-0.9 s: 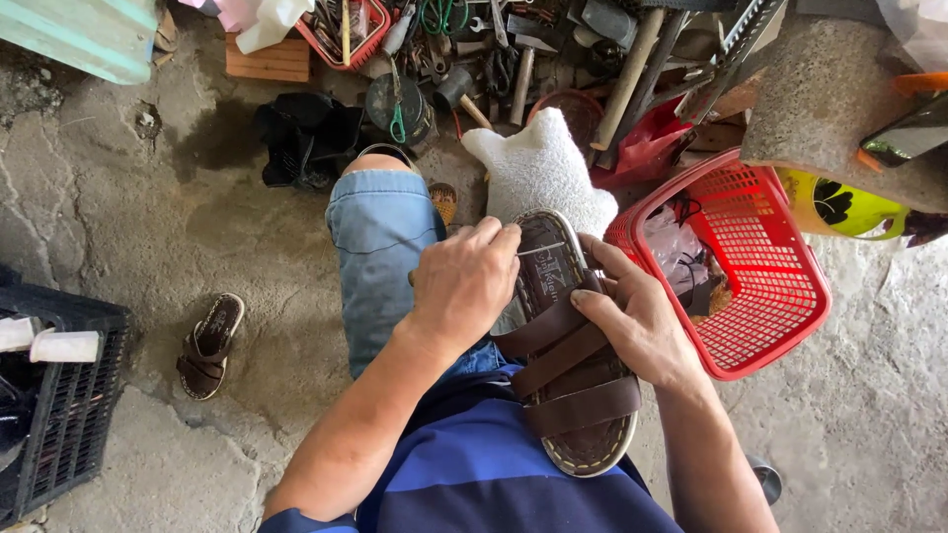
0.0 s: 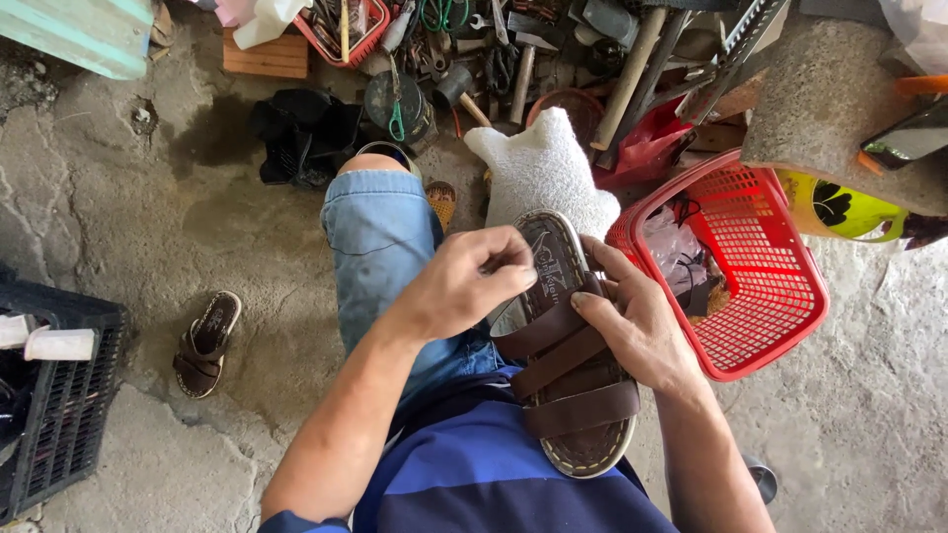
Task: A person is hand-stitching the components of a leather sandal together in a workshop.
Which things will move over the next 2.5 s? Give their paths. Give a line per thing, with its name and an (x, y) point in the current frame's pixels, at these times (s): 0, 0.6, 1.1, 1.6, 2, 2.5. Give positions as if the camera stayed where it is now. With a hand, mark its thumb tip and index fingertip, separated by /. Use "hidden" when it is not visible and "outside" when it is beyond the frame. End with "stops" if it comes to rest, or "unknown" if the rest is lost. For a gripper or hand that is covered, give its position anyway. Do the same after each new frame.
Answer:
brown leather sandal: (570, 349) (525, 320) (508, 318) (519, 322) (543, 337) (560, 339)
wooden-handled stitching awl: (366, 289) (165, 335) (358, 280) (454, 252) (471, 259) (472, 269)
left hand: (532, 275)/(528, 281) (85, 319)/(135, 319) (362, 245)/(365, 234) (448, 242)/(450, 247) (456, 245)/(472, 233) (461, 256)/(469, 254)
right hand: (577, 306)/(575, 239) (529, 278)/(537, 218) (491, 266)/(511, 216) (542, 269)/(536, 262) (614, 347)/(600, 341) (598, 468)/(606, 392)

